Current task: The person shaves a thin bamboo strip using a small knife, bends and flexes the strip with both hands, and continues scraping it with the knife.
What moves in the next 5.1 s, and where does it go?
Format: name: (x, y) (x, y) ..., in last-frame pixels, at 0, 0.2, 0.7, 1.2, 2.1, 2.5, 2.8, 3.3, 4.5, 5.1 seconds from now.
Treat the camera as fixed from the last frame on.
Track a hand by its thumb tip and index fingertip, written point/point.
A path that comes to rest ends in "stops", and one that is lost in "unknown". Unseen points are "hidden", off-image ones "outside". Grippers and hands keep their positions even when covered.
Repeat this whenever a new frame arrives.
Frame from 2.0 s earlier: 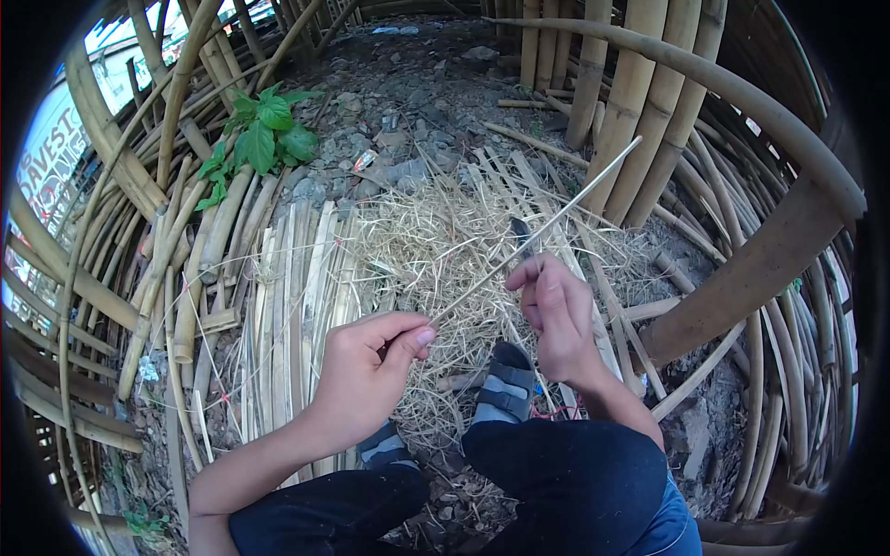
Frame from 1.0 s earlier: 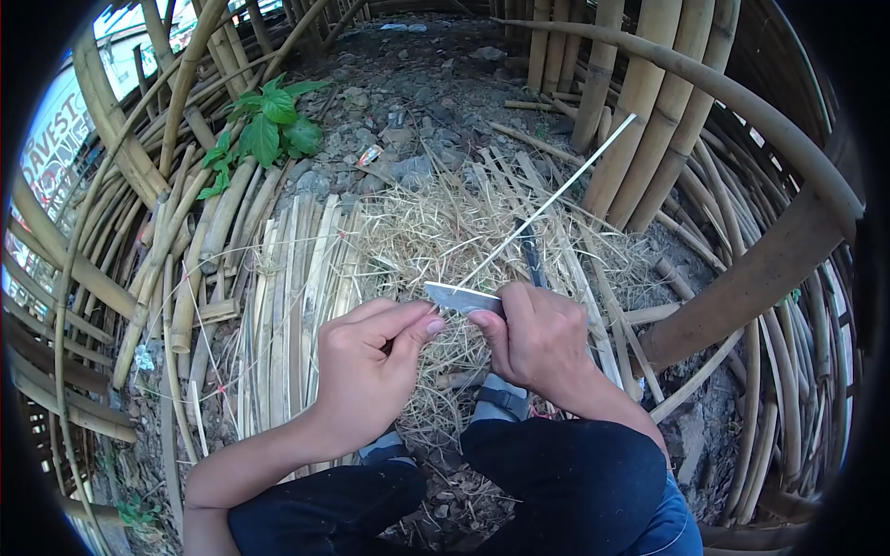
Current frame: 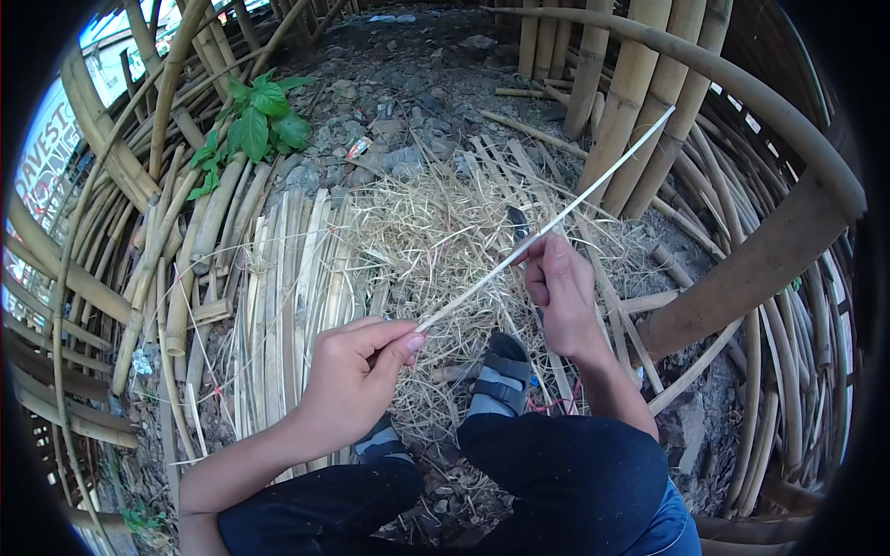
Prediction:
thin pale bamboo strip: (547, 228) (541, 226) (506, 213) (513, 212) (548, 240) (491, 206) (537, 237) (508, 269) (506, 224) (501, 231)
small knife with blue handle: (464, 316) (461, 319) (525, 244) (476, 293) (573, 201) (551, 270) (515, 273) (546, 253) (430, 349) (456, 319)
left hand: (416, 342)/(419, 334) (413, 342)/(417, 335) (393, 344)/(398, 336) (402, 344)/(409, 336) (377, 356)/(387, 350) (387, 336)/(394, 333) (408, 347)/(412, 341) (384, 328)/(418, 351) (402, 351)/(414, 345) (397, 350)/(410, 349)
right hand: (555, 239)/(516, 264) (448, 321)/(467, 320) (513, 246)/(530, 267) (459, 300)/(489, 305) (575, 199)/(576, 223) (550, 245)/(520, 259) (477, 265)/(459, 273) (532, 229)/(508, 250) (425, 348)/(421, 350) (451, 320)/(452, 334)

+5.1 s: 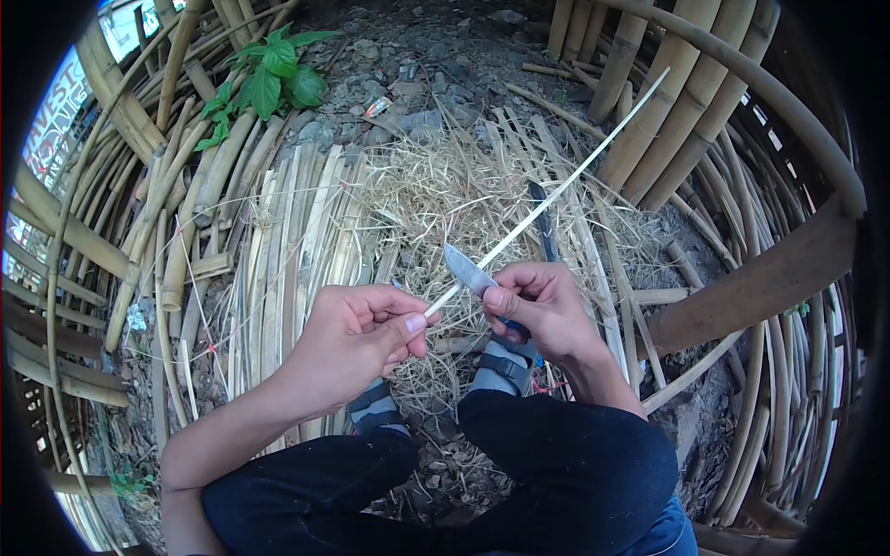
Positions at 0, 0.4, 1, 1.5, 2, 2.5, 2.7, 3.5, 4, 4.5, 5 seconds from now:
thin pale bamboo strip: (551, 199) (541, 199) (557, 203) (522, 201) (554, 205) (524, 211) (538, 210) (551, 211) (544, 216) (534, 217) (533, 206)
small knife with blue handle: (488, 289) (539, 245) (464, 314) (556, 230) (463, 313) (541, 232) (562, 226) (455, 313) (512, 267) (521, 260) (496, 281)
left hand: (424, 317)/(437, 317) (416, 317)/(429, 316) (433, 324)/(445, 324) (412, 320)/(425, 321) (426, 328)/(435, 324) (405, 323)/(412, 319) (412, 328)/(419, 324) (421, 329)/(430, 329) (419, 331)/(428, 329) (411, 331)/(418, 329) (407, 329)/(417, 328)
right hand: (484, 289)/(482, 304) (538, 242)/(535, 260) (458, 314)/(460, 327) (553, 221)/(551, 240) (455, 315)/(459, 325) (539, 228)/(538, 250) (562, 222)/(560, 246) (453, 314)/(459, 332) (507, 261)/(508, 283) (512, 259)/(511, 276) (489, 281)/(490, 300)

